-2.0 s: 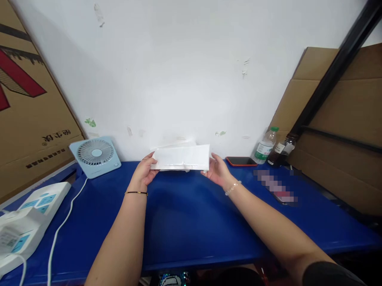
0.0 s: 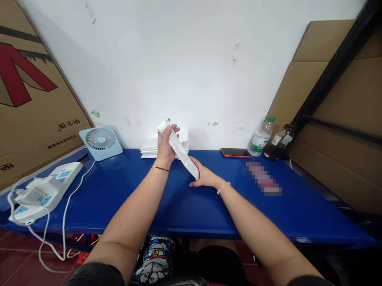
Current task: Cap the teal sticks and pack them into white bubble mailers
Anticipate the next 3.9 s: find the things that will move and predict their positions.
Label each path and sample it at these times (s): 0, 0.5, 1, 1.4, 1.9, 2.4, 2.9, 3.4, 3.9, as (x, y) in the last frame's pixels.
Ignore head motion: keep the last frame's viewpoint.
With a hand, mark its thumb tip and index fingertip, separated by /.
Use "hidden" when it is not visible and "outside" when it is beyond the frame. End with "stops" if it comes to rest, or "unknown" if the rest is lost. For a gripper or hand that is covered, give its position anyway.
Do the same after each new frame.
white bubble mailer: (180, 152) (171, 150) (150, 149) (164, 153) (174, 163) (152, 166) (143, 171) stops
bunch of teal sticks: hidden (198, 170) (197, 163) (205, 161) (203, 161) (216, 156) (207, 169) (201, 178) (204, 180)
left hand: (169, 127)/(169, 121) (149, 126)/(154, 123) (120, 145)/(122, 148) (139, 147)/(142, 145) (159, 157)/(158, 156) (132, 163)/(125, 162) (181, 175)/(184, 162) (192, 184)/(192, 165) (201, 186)/(204, 171)
right hand: (193, 186)/(191, 156) (192, 173)/(189, 171) (195, 170)/(198, 172) (195, 164)/(196, 162) (194, 166)/(198, 167) (208, 158)/(206, 158) (206, 177)/(203, 175) (198, 173)/(195, 166) (208, 166)/(205, 164)

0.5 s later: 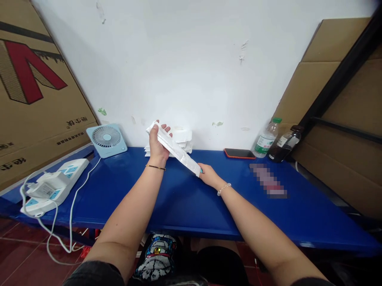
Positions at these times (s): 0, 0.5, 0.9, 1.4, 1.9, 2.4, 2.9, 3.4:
white bubble mailer: (175, 149) (154, 148) (168, 152) (178, 161) (155, 164) (147, 169) stops
bunch of teal sticks: (201, 170) (200, 163) (208, 161) (207, 160) (220, 155) (211, 168) (204, 177) (207, 180)
left hand: (154, 124)/(159, 121) (125, 142)/(127, 145) (143, 145)/(146, 143) (162, 156)/(162, 155) (136, 161)/(129, 159) (185, 174)/(187, 161) (195, 184)/(196, 165) (204, 185)/(207, 171)
right hand: (195, 172)/(193, 171) (198, 169)/(201, 171) (199, 163)/(200, 162) (198, 165)/(201, 167) (212, 157)/(209, 158) (210, 176)/(206, 174) (201, 172)/(198, 165) (212, 166)/(209, 164)

